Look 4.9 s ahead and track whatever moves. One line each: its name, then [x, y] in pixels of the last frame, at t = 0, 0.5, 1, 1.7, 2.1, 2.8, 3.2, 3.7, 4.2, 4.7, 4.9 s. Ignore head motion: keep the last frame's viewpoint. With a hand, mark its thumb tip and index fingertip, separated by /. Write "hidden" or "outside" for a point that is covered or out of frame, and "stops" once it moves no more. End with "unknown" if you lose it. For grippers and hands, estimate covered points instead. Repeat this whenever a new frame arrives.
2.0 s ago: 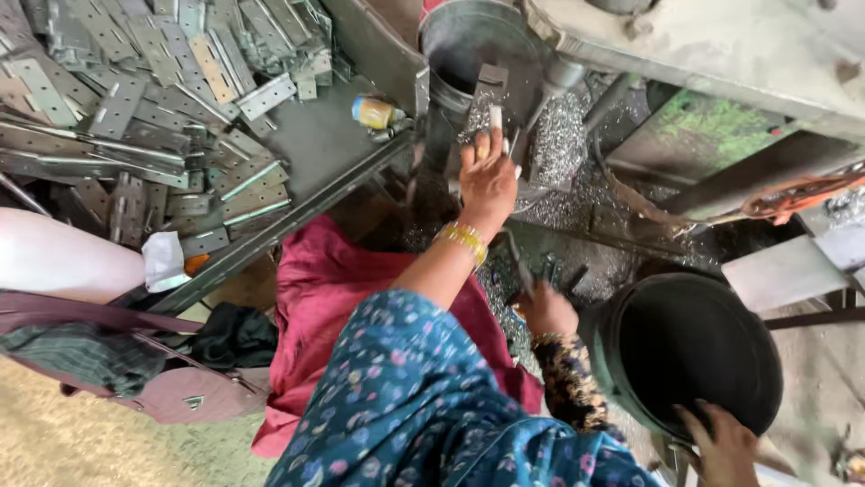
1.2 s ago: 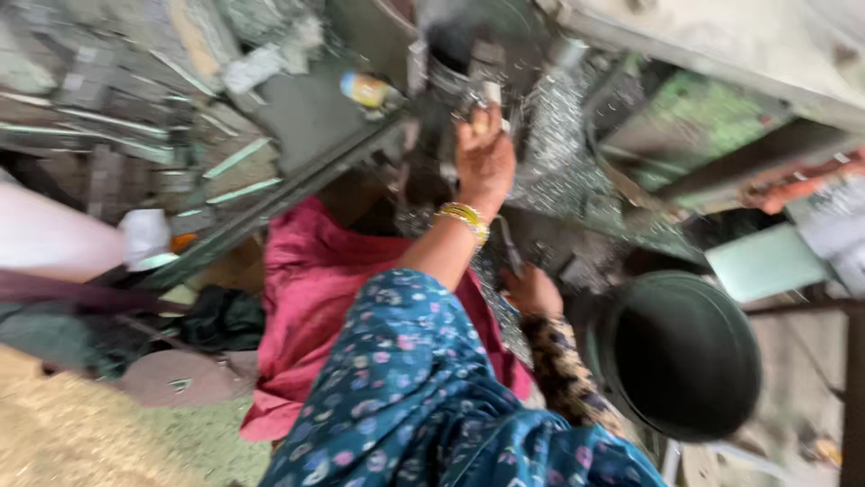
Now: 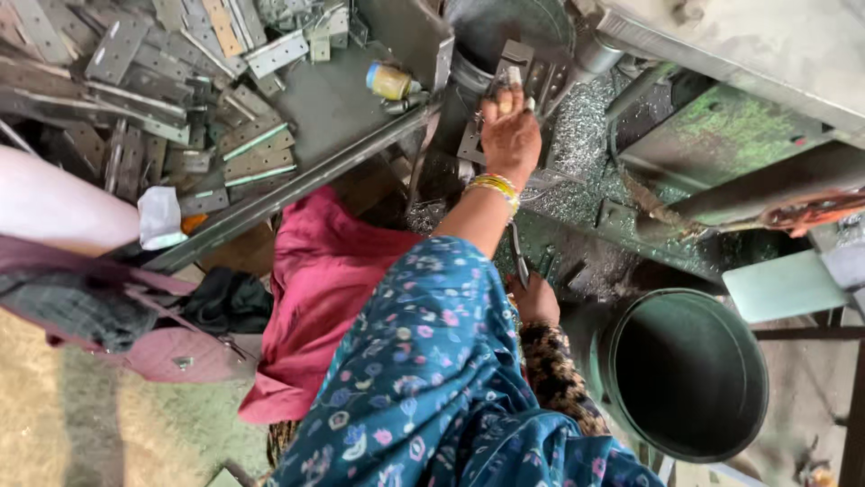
bent metal lever handle: [518, 253] [522, 239] [521, 247] [528, 237] [529, 239] [520, 243] [519, 243] [526, 241] [543, 248] [525, 234] [510, 258]
steel hinge with holes: [258, 164] [246, 155] [305, 110] [542, 89] [540, 82] [536, 92] [533, 89] [537, 92] [554, 98] [531, 128] [530, 126]
left hand: [526, 120]/[521, 111] [270, 133]/[230, 113] [310, 129]/[290, 97] [521, 151]/[514, 142] [522, 150]/[517, 144] [519, 128]/[517, 106] [522, 128]/[519, 112] [527, 114]/[524, 99] [568, 128]/[568, 113] [531, 160]/[518, 150] [528, 159]/[513, 147]
right hand: [510, 277]/[523, 283] [515, 273]/[536, 279] [513, 273]/[529, 277] [522, 261]/[542, 268] [524, 267]/[540, 273] [518, 268]/[529, 273] [515, 271]/[531, 279] [531, 253]/[556, 250] [564, 226]/[573, 226] [537, 251]/[552, 249] [504, 276]/[515, 277]

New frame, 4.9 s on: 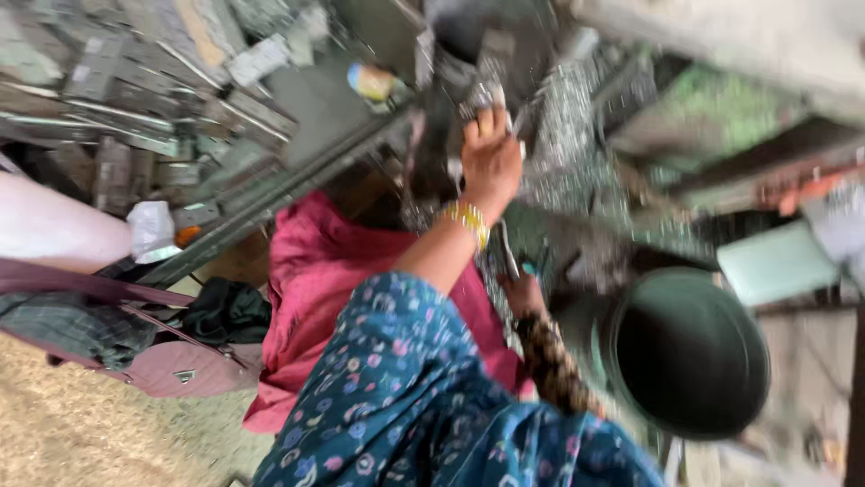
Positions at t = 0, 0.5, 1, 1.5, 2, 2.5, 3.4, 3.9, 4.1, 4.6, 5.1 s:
bent metal lever handle: [507, 252] [512, 249] [516, 242] [524, 235] [520, 234] [535, 239] [522, 225] [517, 238] [514, 246] [517, 237] [518, 226]
steel hinge with holes: [517, 118] [516, 114] [518, 94] [526, 83] hidden hidden hidden hidden hidden hidden hidden
steel hinge with holes: [257, 119] [257, 119] [257, 119] [257, 119] [257, 119] [277, 94] [529, 76] [531, 69] [530, 67] [520, 85] [520, 88]
left hand: [517, 152]/[502, 140] [511, 146]/[501, 138] [514, 132]/[507, 124] [512, 115]/[505, 99] [431, 132]/[415, 112] [309, 104]/[278, 84] [517, 147]/[507, 129] [516, 134]/[510, 118] [515, 134]/[511, 117] [510, 117]/[508, 101] [512, 117]/[511, 99]
right hand: [501, 270]/[513, 270] [502, 270]/[516, 283] [513, 262]/[525, 272] [522, 260]/[537, 270] [528, 261]/[543, 259] [549, 223]/[562, 224] [520, 247]/[539, 243] [515, 259]/[534, 271] [510, 270]/[522, 273] [516, 265]/[531, 271] [538, 234]/[567, 221]

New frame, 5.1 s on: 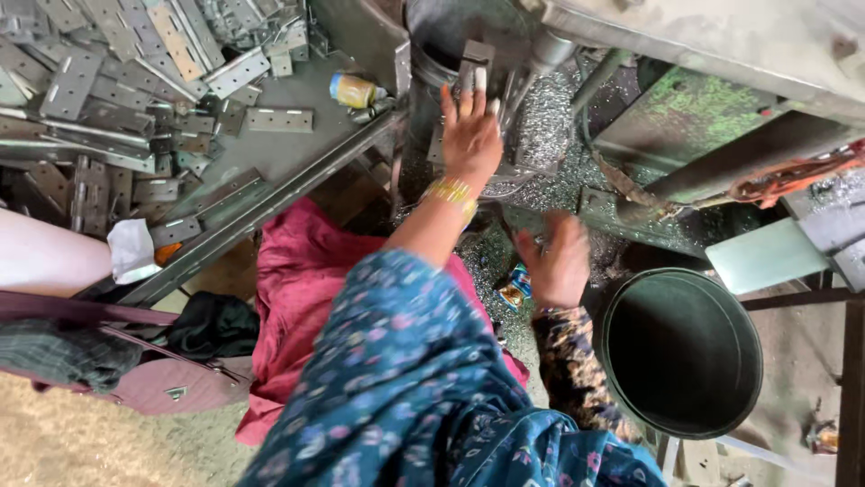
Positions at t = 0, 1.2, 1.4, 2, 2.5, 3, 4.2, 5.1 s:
bent metal lever handle: [506, 230] [502, 249] [510, 229] [502, 249] [508, 247] [509, 245] [518, 236] [519, 248]
steel hinge with holes: [501, 92] [496, 122] [500, 106] [501, 91] [509, 83] [508, 80] hidden hidden
steel hinge with holes: [230, 192] [230, 192] [230, 192] [230, 192] [230, 192] [230, 192] [340, 155] [504, 91]
left hand: [495, 121]/[493, 103] [495, 155]/[486, 143] [499, 139]/[490, 131] [497, 126]/[491, 117] [495, 116]/[489, 108] [490, 105]/[488, 94] [344, 154]/[349, 144] [507, 177]/[504, 154]
right hand: [525, 237]/[554, 223] [495, 267]/[505, 272] [513, 258]/[529, 267] [496, 270]/[512, 278] [498, 267]/[519, 272] [505, 263]/[520, 267] [534, 239]/[553, 240] [531, 236]/[544, 232]

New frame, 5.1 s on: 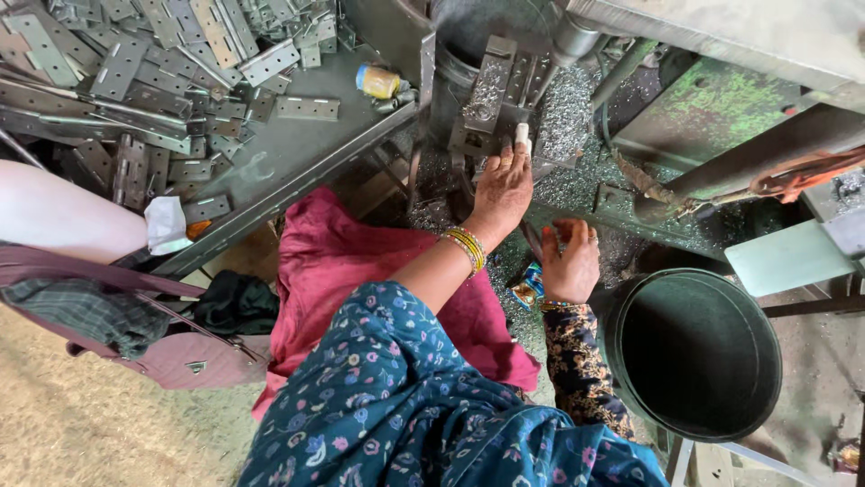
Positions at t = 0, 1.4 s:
left hand: [525, 170]/[522, 147] [522, 112]/[513, 97]
right hand: [547, 229]/[560, 225] [516, 257]/[532, 266]

